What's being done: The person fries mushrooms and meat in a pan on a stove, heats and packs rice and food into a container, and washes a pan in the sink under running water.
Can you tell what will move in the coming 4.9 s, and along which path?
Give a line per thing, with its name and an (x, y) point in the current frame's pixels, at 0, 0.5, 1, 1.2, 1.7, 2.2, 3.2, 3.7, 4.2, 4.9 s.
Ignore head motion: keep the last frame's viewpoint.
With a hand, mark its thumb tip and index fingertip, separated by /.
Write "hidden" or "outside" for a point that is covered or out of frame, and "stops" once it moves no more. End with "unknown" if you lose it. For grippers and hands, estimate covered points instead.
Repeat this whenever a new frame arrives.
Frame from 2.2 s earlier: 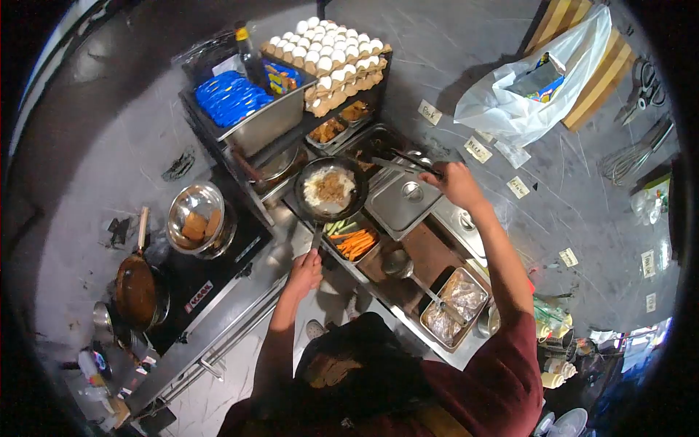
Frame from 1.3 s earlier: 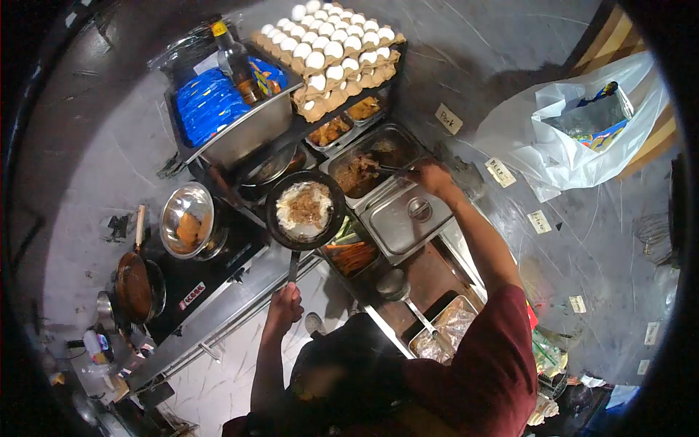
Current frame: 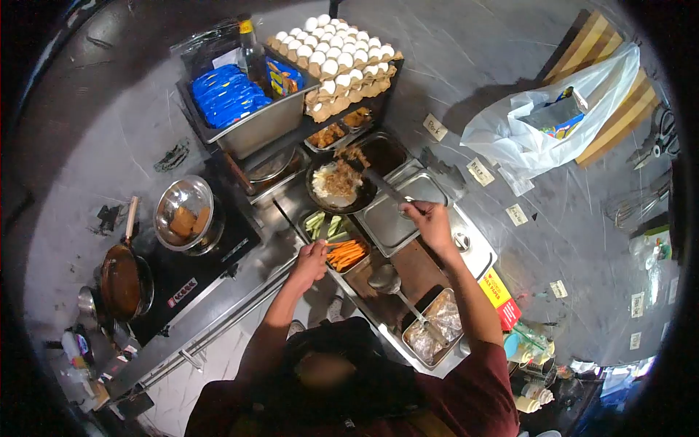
small black frying pan: (340, 184) (338, 186) (333, 189) (327, 190) (318, 219) (275, 268) (157, 405) (92, 389) (77, 353) (76, 354)
metal tongs with dark tips: (382, 184) (378, 195) (374, 200) (385, 193) (402, 174) (384, 173) hidden hidden hidden hidden
long metal spatula: (405, 300) (405, 300) (405, 300) (405, 300) (405, 300) (405, 300) (405, 300) (250, 332) (120, 327) (93, 365)
left hand: (323, 239)/(323, 254) (321, 242)/(321, 257) (316, 247)/(317, 263) (314, 251)/(314, 267) (299, 289)/(301, 304) (277, 341)/(283, 357) outside (119, 416)/(125, 422) (93, 375)/(96, 379) (91, 375)/(95, 381)
right hand: (407, 206)/(410, 213) (406, 218)/(416, 215) (400, 220)/(406, 210) (410, 218)/(419, 207) (416, 191)/(426, 188) (397, 178)/(405, 175) (423, 346)/(433, 335) (341, 366)/(353, 357) (119, 375)/(123, 371) (97, 397)/(90, 388)

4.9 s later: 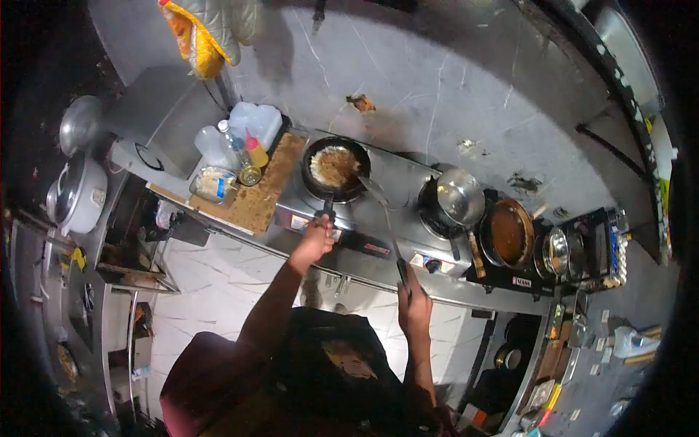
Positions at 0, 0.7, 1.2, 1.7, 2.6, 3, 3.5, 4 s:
long metal spatula: (391, 229) (356, 186) (346, 191) (342, 197) (357, 220) (343, 206) (361, 212) (372, 242)
left hand: (326, 214)/(326, 227) (320, 213)/(322, 226) (316, 213)/(323, 225) (317, 207)/(321, 223) (308, 204)/(314, 222) (300, 225)/(307, 238) (309, 208)/(318, 227) (279, 214)/(297, 241)
right hand: (404, 286)/(412, 266) (376, 227)/(376, 212) (346, 220)/(345, 205) (340, 227)/(342, 207) (336, 253)/(337, 262) (336, 245)/(328, 261) (341, 254)/(328, 267) (339, 281)/(329, 294)

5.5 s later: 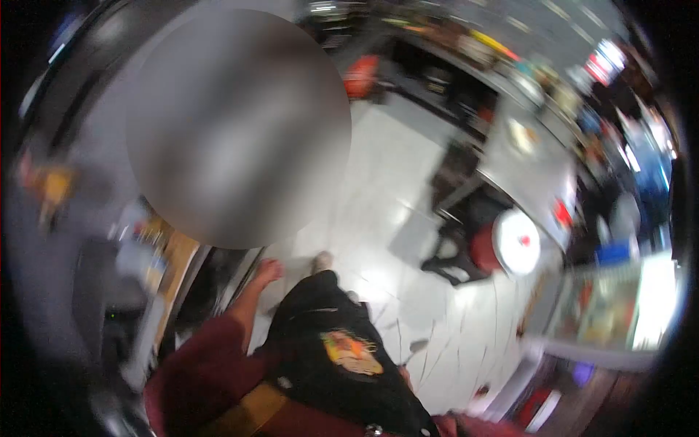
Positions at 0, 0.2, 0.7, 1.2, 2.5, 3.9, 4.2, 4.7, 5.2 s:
long metal spatula: hidden (405, 324) (436, 193) (482, 118) (479, 34) (521, 75) (517, 77) (509, 68) (513, 65)
clear meal container with rice: (522, 135) (522, 135) (522, 135) (522, 135) (523, 132) (519, 113) stops
plastic-wrapped food tray: hidden (476, 51) (476, 51) (476, 51) (476, 51) (476, 51) (471, 54) (467, 50) (454, 38)
left hand: (278, 260)/(281, 265) (305, 249)/(308, 254) (313, 211)/(315, 218) (419, 125)/(418, 131) (490, 31)/(486, 35) (505, 48)/(503, 48) (467, 42)/(463, 43) (461, 39)/(457, 38) (448, 34)/(441, 35)
right hand: (398, 363)/(395, 367) (390, 338)/(386, 344) (422, 221)/(419, 235) (477, 129)/(474, 136) (532, 130)/(527, 132) (519, 72)/(518, 72) (524, 76)/(524, 80) (520, 73)/(521, 75) (524, 68)/(526, 72)

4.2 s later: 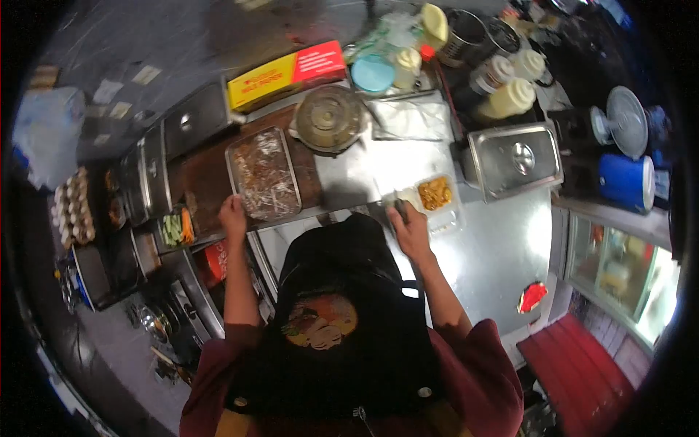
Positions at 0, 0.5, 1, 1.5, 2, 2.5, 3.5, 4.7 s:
long metal spatula: (374, 169) (344, 168) (346, 131) (330, 123) (330, 117) (359, 123) stops
plastic-wrapped food tray: (263, 175) (252, 177) (220, 182) stops
rectangular steel lid: (517, 160) (517, 160) (517, 160) (517, 160) (517, 160) (517, 160) (473, 302) (501, 304)
steel pan of kimchi: (508, 163) (508, 163) (508, 163) (508, 163) (508, 163) (508, 163) (513, 158) (514, 201)
sauce-covered kimchi tongs: hidden hidden hidden hidden hidden hidden (525, 162) (524, 206)
left hand: (237, 196)/(236, 195) (226, 194)/(222, 195) (208, 207)/(207, 208) (215, 263)/(235, 256) (232, 244)/(253, 245) (259, 239)/(278, 255) (487, 177)/(481, 149) (473, 178)/(468, 171)
right hand: (391, 209)/(397, 213) (377, 218)/(384, 210) (379, 163)/(388, 158) (375, 147)/(383, 139) (375, 137)/(380, 122) (533, 161)/(531, 152) (468, 302)/(473, 304) (534, 221)/(538, 218)

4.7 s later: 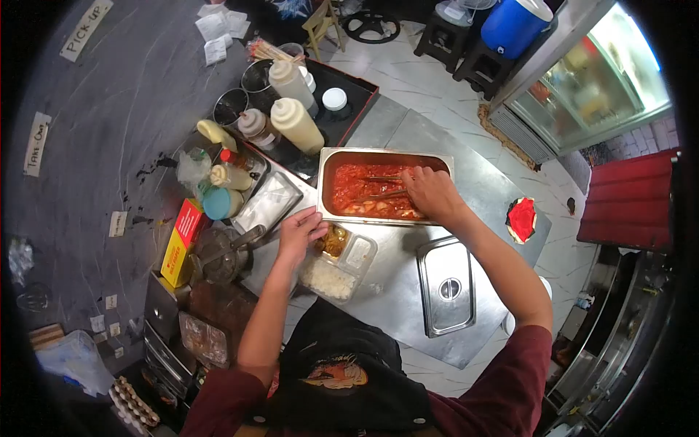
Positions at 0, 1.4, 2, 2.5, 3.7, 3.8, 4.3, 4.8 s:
steel pan of kimchi: (386, 187) (351, 236) hidden hidden hidden hidden hidden hidden
steel saucepan with wooden handle: hidden outside outside outside (564, 419) (576, 410) (591, 383) (592, 383)
left hand: (318, 216)/(318, 209) (347, 401)/(344, 402) (415, 427)/(412, 422) (472, 423)/(471, 420) (587, 385)/(584, 382) (595, 382)/(591, 380) (600, 387)/(599, 387) (593, 389)/(590, 390)
right hand: (411, 186)/(413, 180) (328, 238)/(330, 216) (299, 425)/(298, 419) outside (563, 424)/(560, 424) (573, 415)/(570, 416) (589, 386)/(590, 386) (595, 385)/(592, 383)

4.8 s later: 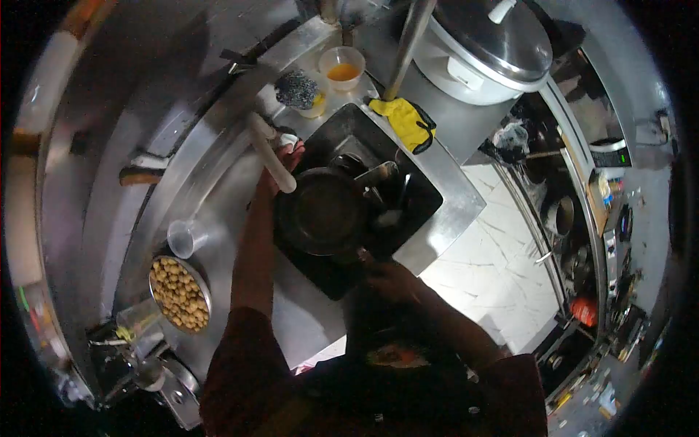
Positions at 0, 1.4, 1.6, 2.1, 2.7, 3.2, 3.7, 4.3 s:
steel saucepan with wooden handle: (322, 212) (327, 195) (329, 198) (334, 195) (334, 193) (333, 197) (335, 196) (330, 200)
left hand: (288, 145)/(295, 139) (426, 344)/(429, 339) (440, 338)/(440, 336) (395, 338)/(395, 330) (421, 335)/(417, 331) stops
right hand: (370, 280)/(368, 272) (408, 241)/(401, 238) (409, 241)/(403, 232) (412, 240)/(397, 232) (416, 236)/(409, 231) (420, 239)/(405, 233) (415, 238)/(408, 233) (418, 239)/(402, 236)

